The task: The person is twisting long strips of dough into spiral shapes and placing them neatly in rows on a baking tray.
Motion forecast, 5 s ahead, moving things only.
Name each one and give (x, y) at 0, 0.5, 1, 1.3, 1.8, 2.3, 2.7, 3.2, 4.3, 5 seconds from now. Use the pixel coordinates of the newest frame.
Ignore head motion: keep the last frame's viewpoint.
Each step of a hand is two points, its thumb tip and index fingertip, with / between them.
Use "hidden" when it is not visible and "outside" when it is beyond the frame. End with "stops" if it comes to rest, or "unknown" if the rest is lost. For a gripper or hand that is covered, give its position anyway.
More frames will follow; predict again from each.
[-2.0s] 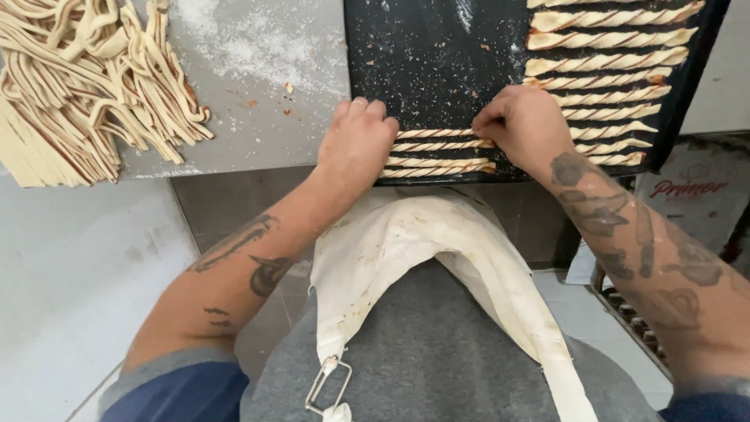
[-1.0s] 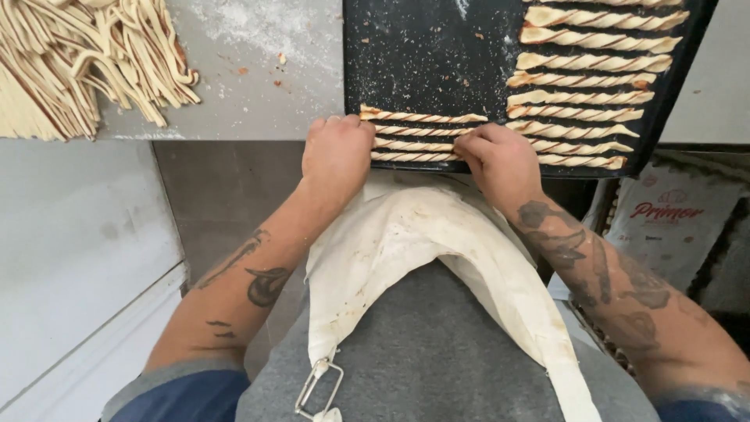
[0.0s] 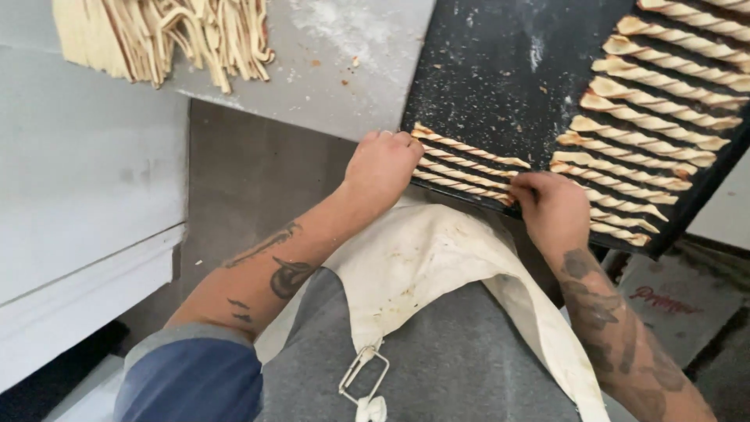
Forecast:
filled dough strip: hidden hidden hidden hidden outside (195, 28) (221, 63) (177, 117) (368, 120) (508, 162)
left hand: (411, 153)/(412, 157) outside outside outside outside/(235, 11) (209, 57)/(214, 27) (198, 53)/(177, 22) (62, 10)/(146, 28) (345, 122)/(367, 128) (441, 154)/(445, 143)
right hand: (516, 191)/(512, 183) (496, 196)/(499, 185) (363, 92)/(376, 70) (346, 82)/(357, 62) (370, 145)/(374, 129) (282, 108)/(280, 39) (290, 106)/(281, 86) (251, 119)/(244, 94) (422, 111)/(410, 108) (552, 174)/(550, 167)

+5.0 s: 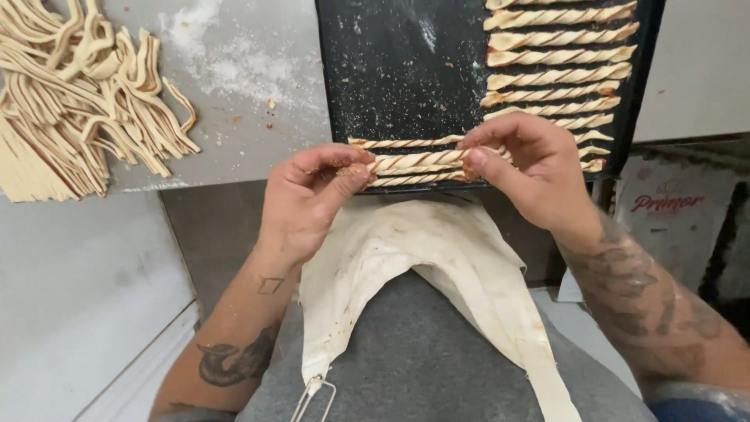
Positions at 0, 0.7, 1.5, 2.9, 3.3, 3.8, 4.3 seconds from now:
filled dough strip: (420, 161) (415, 155) (405, 130) stops
twisted dough strip: (399, 161) (399, 161) (399, 161) (410, 158) (439, 160) stops
left hand: (365, 172)/(365, 160) (365, 158)/(369, 146) (362, 137)/(366, 131) (373, 162)/(378, 157) (431, 163)/(430, 162) (436, 157)/(433, 154) (437, 157)/(438, 152)
right hand: (470, 153)/(467, 147) (453, 156)/(458, 111) (450, 132)/(446, 128) (448, 164)/(445, 160) (454, 156)/(448, 151) stops

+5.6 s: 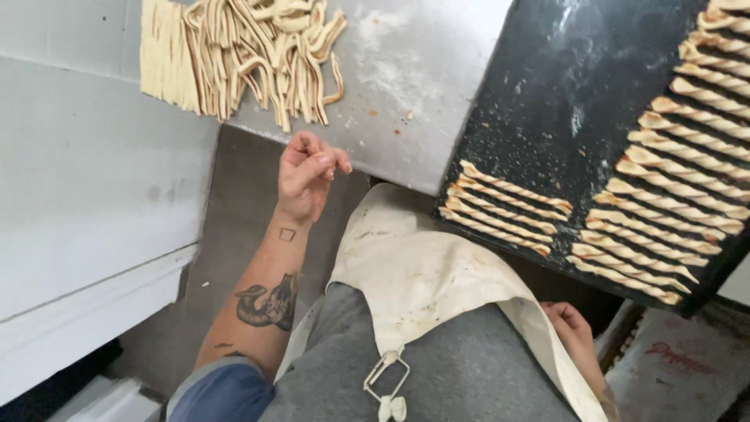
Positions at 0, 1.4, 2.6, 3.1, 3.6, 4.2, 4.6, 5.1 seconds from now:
filled dough strip: hidden (299, 109) (551, 218) (509, 220) (525, 233) (519, 182) (517, 176) (513, 180)
left hand: (328, 157)/(317, 158) (291, 97)/(313, 120) (492, 232)/(507, 216) (460, 209)/(470, 192) (475, 218)/(484, 201) (479, 169)/(479, 159) (474, 164)/(483, 167) (471, 153)/(468, 163)
right hand: (547, 307)/(545, 315) (312, 104)/(312, 85) (576, 259)/(633, 187) (560, 242)/(573, 224) (641, 260)/(594, 231) (550, 203)/(558, 187) (552, 197)/(551, 188) (558, 201)/(556, 195)

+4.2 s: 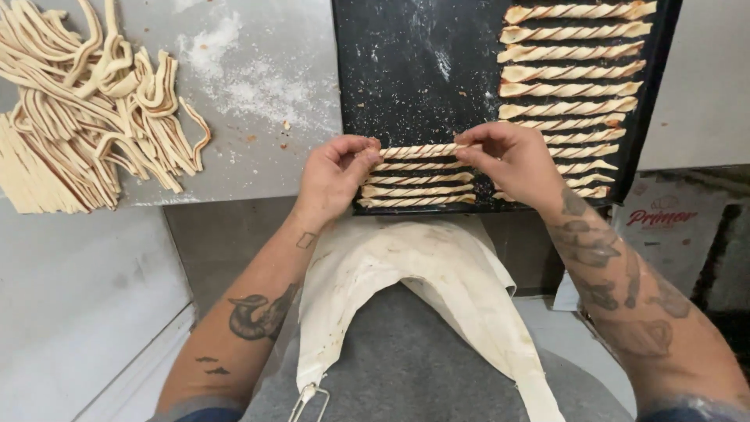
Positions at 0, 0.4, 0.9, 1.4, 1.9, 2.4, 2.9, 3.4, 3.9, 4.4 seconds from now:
left hand: (377, 153)/(375, 142) (375, 146)/(386, 145) (371, 133)/(375, 144) (372, 137)/(373, 140) (364, 200)/(371, 199) (374, 199)/(375, 201) (366, 200)/(372, 195) (369, 193)/(368, 197) (367, 179)/(367, 180) (359, 191)/(366, 185)
right hand: (458, 158)/(458, 139) (463, 145)/(460, 137) (472, 145)/(468, 140) (471, 141)/(468, 140) (461, 201)/(457, 197) (463, 203)/(460, 205) (466, 199)/(460, 195) (459, 193)/(456, 191) (461, 178)/(459, 180) (471, 176)/(464, 171)

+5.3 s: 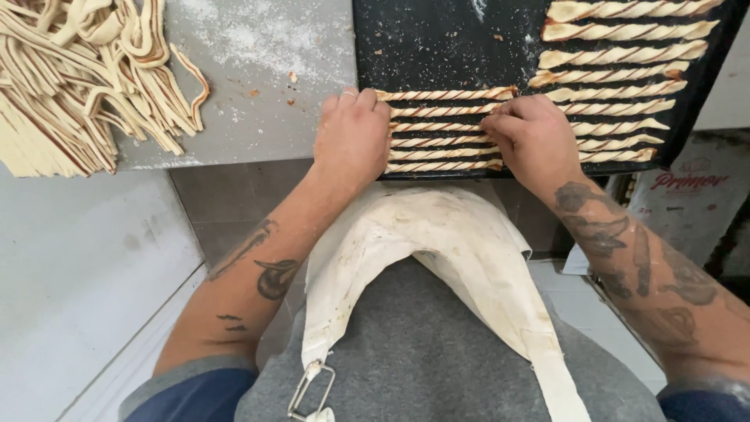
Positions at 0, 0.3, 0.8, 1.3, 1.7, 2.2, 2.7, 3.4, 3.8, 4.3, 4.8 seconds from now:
twisted dough strip: (437, 127) (437, 127) (436, 127) (437, 126) (436, 127) (438, 128) (423, 129) (422, 127) (421, 127) (436, 130) (436, 130)
left hand: (384, 132)/(380, 118) (377, 132)/(380, 124) (391, 138)/(386, 143) (377, 147)/(382, 143) (380, 131)/(373, 126) (391, 131)/(383, 139) (392, 127)/(384, 133) (395, 139)/(405, 116) (390, 140)/(396, 124) (384, 136)/(385, 134) (380, 124)/(379, 131)
right hand: (488, 128)/(484, 125) (488, 127)/(484, 124) (489, 127)/(485, 124) (488, 128)/(484, 126) (488, 129)/(485, 126) (490, 126)/(485, 124) (450, 131)/(449, 122) (404, 132)/(404, 129) (444, 132)/(442, 127) (487, 128)/(483, 129) (489, 128)/(483, 127)

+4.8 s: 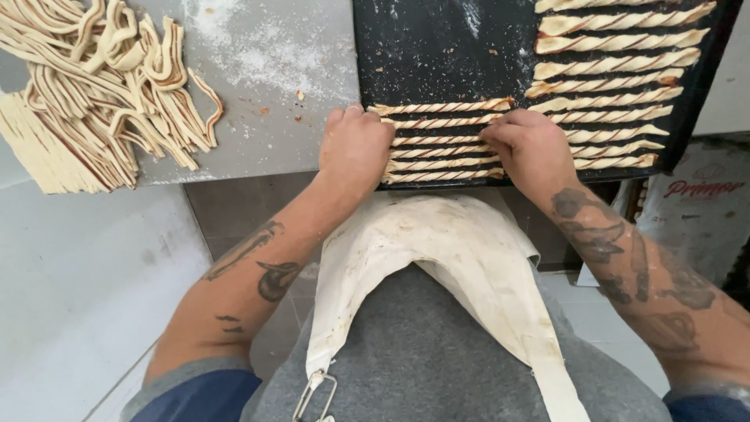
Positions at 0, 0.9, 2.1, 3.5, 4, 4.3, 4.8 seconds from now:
filled dough strip: (436, 122) (443, 117) (447, 115) (450, 122) (483, 120) (487, 121) (398, 128)
twisted dough strip: (436, 140) (459, 121) stops
left hand: (382, 136)/(382, 143) (377, 122)/(378, 120) (386, 134)/(389, 127) (406, 141)/(412, 129) (467, 121)/(471, 112) (469, 122)/(475, 118) (487, 137)/(490, 114)
right hand: (489, 138)/(483, 136) (492, 122)/(487, 118) (503, 124)/(498, 117) (489, 139)/(487, 132) (496, 137)/(490, 131) (500, 136)/(496, 132) (512, 138)/(510, 130)

